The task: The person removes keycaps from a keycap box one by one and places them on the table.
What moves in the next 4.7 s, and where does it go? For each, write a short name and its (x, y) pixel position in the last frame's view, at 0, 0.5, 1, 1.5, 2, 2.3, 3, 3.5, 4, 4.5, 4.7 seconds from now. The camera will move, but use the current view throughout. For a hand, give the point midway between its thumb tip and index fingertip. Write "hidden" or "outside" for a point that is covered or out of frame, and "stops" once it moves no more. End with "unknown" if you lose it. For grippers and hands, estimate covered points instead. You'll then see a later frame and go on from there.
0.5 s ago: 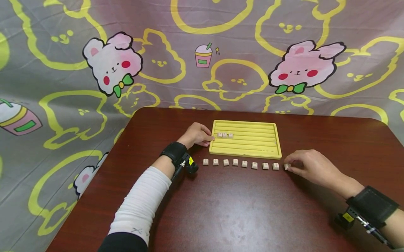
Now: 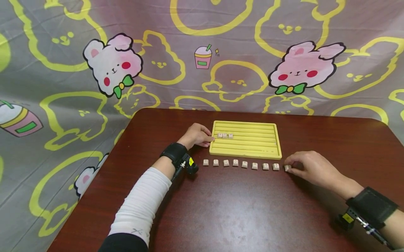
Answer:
right hand: (274, 167) (274, 167) (273, 166) (276, 166) (269, 162) (260, 158) (235, 148) (227, 142) (222, 139) (220, 137) (218, 138)

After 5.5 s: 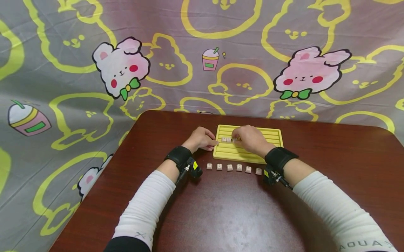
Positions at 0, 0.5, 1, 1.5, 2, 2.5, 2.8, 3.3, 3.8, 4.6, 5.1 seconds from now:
small beige keycap: (234, 140) (235, 140) (235, 140) (238, 140) (241, 141) (247, 143) (251, 147) (254, 150) (257, 154) (269, 155) (280, 157)
right hand: (223, 141) (224, 140) (225, 140) (227, 140) (230, 142) (236, 144) (239, 147) (242, 151) (246, 154) (257, 157) (268, 158)

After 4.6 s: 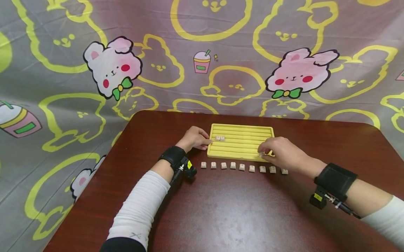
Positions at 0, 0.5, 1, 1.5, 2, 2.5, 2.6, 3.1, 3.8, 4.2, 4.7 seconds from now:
small beige keycap: (261, 154) (272, 156) (282, 158) (294, 160) (299, 163) (300, 168) (300, 168) (298, 168) (297, 170) stops
right hand: (249, 156) (260, 157) (270, 160) (280, 160) (285, 163) (286, 167) (286, 167) (284, 167) (283, 169) stops

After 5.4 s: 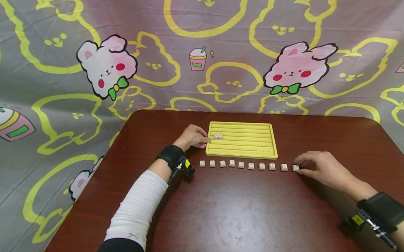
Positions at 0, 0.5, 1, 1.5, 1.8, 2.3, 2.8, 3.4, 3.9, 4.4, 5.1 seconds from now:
right hand: (284, 166) (278, 161) (259, 153) (238, 150) (230, 147) (219, 141) (214, 137) stops

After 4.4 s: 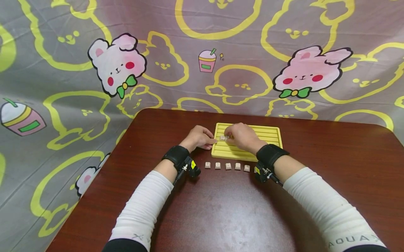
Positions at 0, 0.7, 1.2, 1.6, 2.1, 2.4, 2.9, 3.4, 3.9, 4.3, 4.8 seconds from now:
small beige keycap: (227, 138) (228, 138) (232, 138) (233, 141) (238, 143) (242, 145) (246, 148) (251, 151) (254, 151) (258, 153) (263, 154)
right hand: (217, 139) (218, 138) (221, 138) (222, 141) (226, 143) (231, 145) (234, 149) (239, 151) (242, 151) (245, 153) (250, 155)

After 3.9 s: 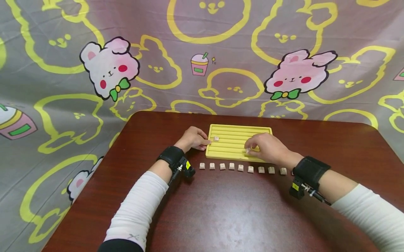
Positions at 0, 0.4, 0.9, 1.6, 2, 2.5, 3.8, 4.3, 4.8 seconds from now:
small beige keycap: (247, 151) (251, 152) (256, 154) (270, 157) (276, 157) (286, 161) (304, 168) (306, 170) (307, 172)
right hand: (236, 151) (239, 153) (243, 155) (257, 157) (263, 159) (273, 161) (289, 168) (291, 170) (292, 170)

